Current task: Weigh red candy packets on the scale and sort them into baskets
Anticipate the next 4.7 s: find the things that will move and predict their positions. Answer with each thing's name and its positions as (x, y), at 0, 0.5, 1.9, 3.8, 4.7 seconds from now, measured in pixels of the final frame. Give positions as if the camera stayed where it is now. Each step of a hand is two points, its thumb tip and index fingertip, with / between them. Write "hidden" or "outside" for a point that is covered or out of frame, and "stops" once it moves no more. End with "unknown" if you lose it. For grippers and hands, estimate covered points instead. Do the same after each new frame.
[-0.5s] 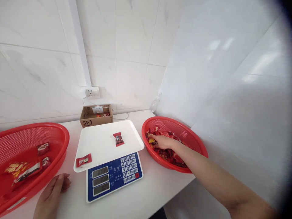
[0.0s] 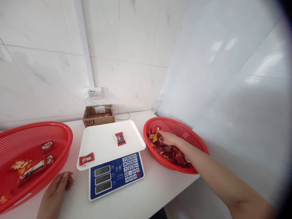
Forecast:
red patterned candy packet: hidden (161, 135) (105, 145) stops
large flat red snack packet: hidden hidden hidden (164, 134) (108, 139)
right hand: (162, 144)/(156, 132) (163, 140)/(160, 135) (92, 163)/(88, 152) (165, 134)/(164, 131) (121, 141)/(117, 136)

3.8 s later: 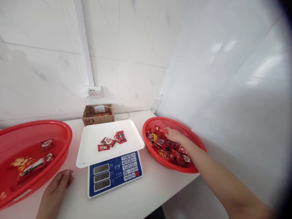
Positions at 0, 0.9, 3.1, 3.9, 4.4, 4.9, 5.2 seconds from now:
large flat red snack packet: (163, 133) (108, 137) stops
orange-red candy packet with yellow print: hidden hidden hidden (152, 137) (118, 149) stops
red plastic basket: outside outside outside outside outside outside (0, 173)
right hand: (164, 133)/(163, 130) (120, 140)/(117, 135) (157, 142)/(155, 137) (152, 142)/(154, 142) (125, 142)/(124, 138) (149, 167)/(147, 164) (149, 164)/(148, 162)

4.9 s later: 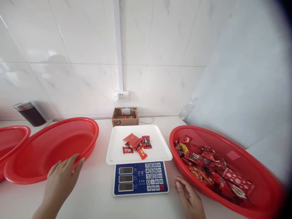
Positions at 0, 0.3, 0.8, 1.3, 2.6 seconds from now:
large flat red snack packet: (133, 141) (133, 141) (135, 141) (132, 131) hidden
red plastic basket: (56, 149) (62, 153) stops
left hand: (83, 162)/(79, 157) (107, 162)/(107, 153) (135, 138)/(137, 141) (130, 137)/(132, 132) (88, 135)/(93, 136)

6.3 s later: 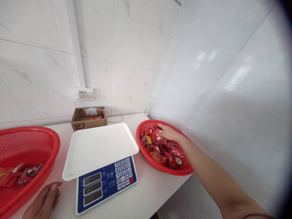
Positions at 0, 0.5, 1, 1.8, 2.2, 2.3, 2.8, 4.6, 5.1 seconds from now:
red and black candy packet: hidden (113, 132) (108, 148) stops
small red candy packet with white label: (158, 130) (112, 127) (116, 138) (98, 140) stops
large red snack packet with gold print: hidden hidden hidden hidden (157, 157) (156, 156) (158, 135) (113, 142) (113, 142)
right hand: (157, 134)/(153, 127) (110, 136)/(109, 128) (111, 144)/(107, 135) (108, 147)/(106, 142) (164, 167)/(154, 149) (162, 166)/(154, 150) (157, 141)/(158, 130) (151, 152)/(147, 152) (157, 155)/(152, 154)

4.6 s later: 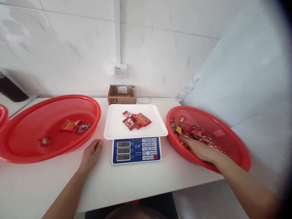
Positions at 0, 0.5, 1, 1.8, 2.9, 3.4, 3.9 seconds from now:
small square red candy packet: hidden hidden hidden (171, 134) (139, 130) stops
right hand: (182, 138)/(175, 137) (186, 143)/(180, 140) (190, 151)/(179, 134) (166, 134)/(164, 130) (149, 133)/(146, 128) (166, 157)/(163, 154) (164, 148)/(162, 141)

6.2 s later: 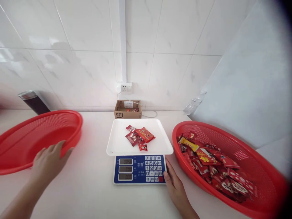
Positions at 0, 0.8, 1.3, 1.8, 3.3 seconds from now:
small red candy packet with white label: (130, 128) (133, 129) (92, 131) (92, 131) hidden
large red snack packet with gold print: (145, 134) (145, 134) (145, 134) (145, 134) (106, 120)
red plastic basket: (39, 140) (79, 135) stops
left hand: (70, 148)/(64, 142) (129, 133)/(137, 129) unknown

